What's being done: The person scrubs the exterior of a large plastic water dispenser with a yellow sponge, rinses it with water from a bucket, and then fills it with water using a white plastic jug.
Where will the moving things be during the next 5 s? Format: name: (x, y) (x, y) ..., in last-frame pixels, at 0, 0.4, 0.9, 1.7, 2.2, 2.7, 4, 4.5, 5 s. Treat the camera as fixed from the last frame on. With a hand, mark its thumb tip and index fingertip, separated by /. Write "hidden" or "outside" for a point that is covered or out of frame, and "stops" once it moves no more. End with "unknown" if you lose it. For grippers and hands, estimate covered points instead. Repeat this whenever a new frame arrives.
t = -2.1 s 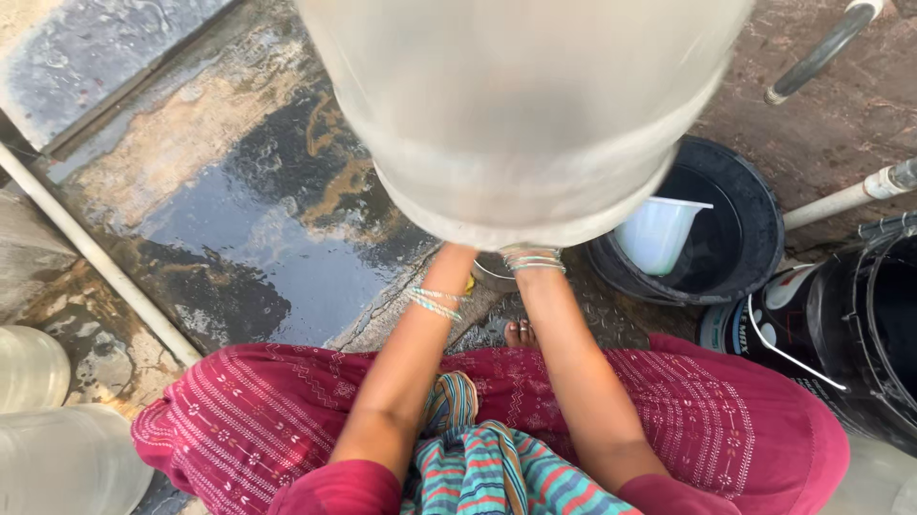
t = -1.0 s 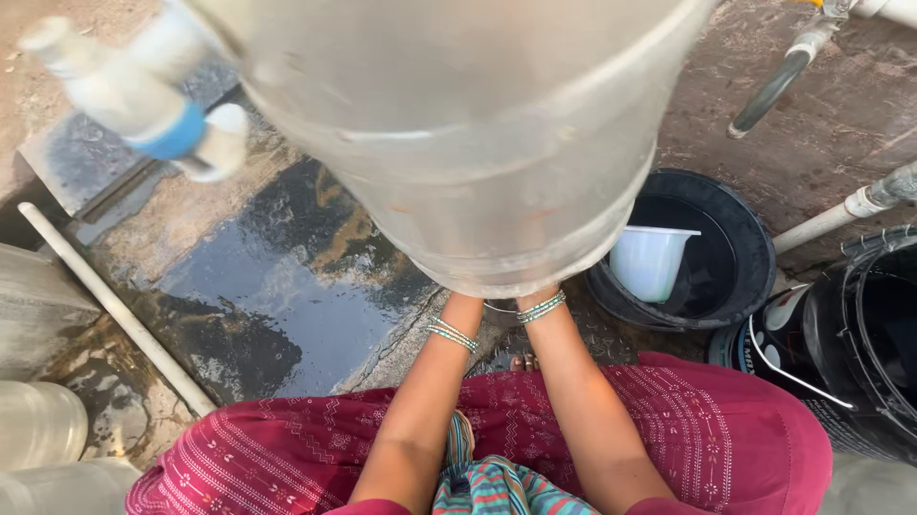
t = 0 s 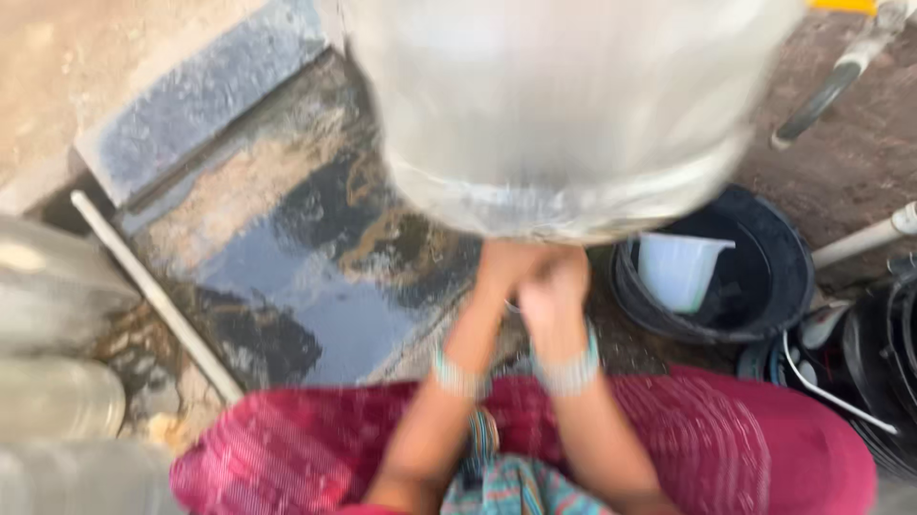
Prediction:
large clear plastic water dispenser with tap: (566, 100) (587, 89) (530, 122) hidden hidden hidden (382, 216) (381, 226) (381, 226)
white plastic jug: (679, 270) (679, 270) (679, 270) (679, 270) (679, 270) (679, 270) (679, 270) (666, 236) (666, 237)
right hand: (547, 234)/(540, 224) (557, 214)/(550, 204) (547, 217)/(540, 206) unknown

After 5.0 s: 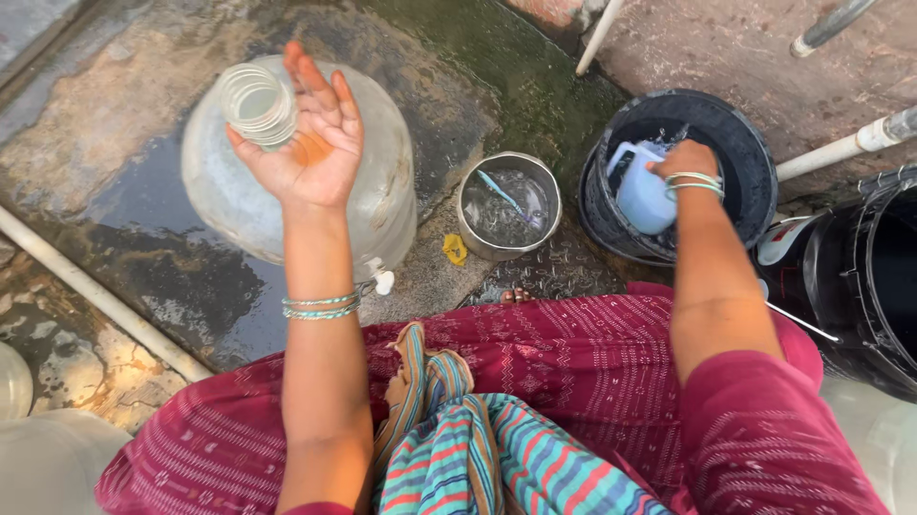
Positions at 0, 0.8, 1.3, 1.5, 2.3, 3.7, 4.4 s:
large clear plastic water dispenser with tap: (301, 164) (301, 164) (301, 164) (301, 164) (301, 164) (301, 164) (352, 171)
white plastic jug: (645, 189) (477, 154) (149, 216) (148, 202) (170, 163) (674, 209) (650, 269)
left hand: (222, 112)/(283, 52) (300, 122)/(300, 119) (363, 158)/(291, 121) (356, 153)/(292, 120) (359, 150)/(297, 116) (364, 212)/(340, 181) (302, 262)/(332, 257)
right hand: (642, 171)/(671, 166) (574, 82)/(606, 60) (397, 91)/(411, 41) (392, 82)/(405, 29) (368, 71)/(370, 6) (629, 165)/(661, 144) (407, 47)/outside

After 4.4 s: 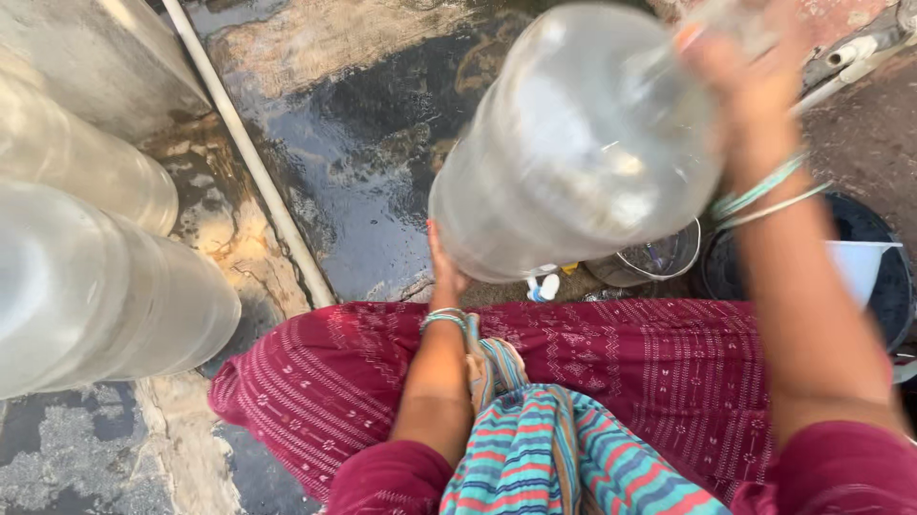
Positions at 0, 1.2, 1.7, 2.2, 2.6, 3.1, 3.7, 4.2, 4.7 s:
large clear plastic water dispenser with tap: (573, 150) (543, 55) (577, 59) (517, 170) (581, 37) (533, 173) (641, 26) (540, 184) (630, 48)
left hand: (436, 222)/(455, 230) outside (293, 1)/outside (416, 82)/(365, 86) (330, 20)/outside (424, 93)/(379, 107) (389, 74)/outside (424, 96)/(385, 109) (399, 171)/(235, 8)
right hand: (683, 60)/(728, 18) (708, 163)/(673, 175) (804, 136)/(767, 136) (692, 189)/(666, 201) (829, 98)/(797, 69) (726, 183)/(691, 203) outside/(892, 48) (738, 171)/(709, 193) outside

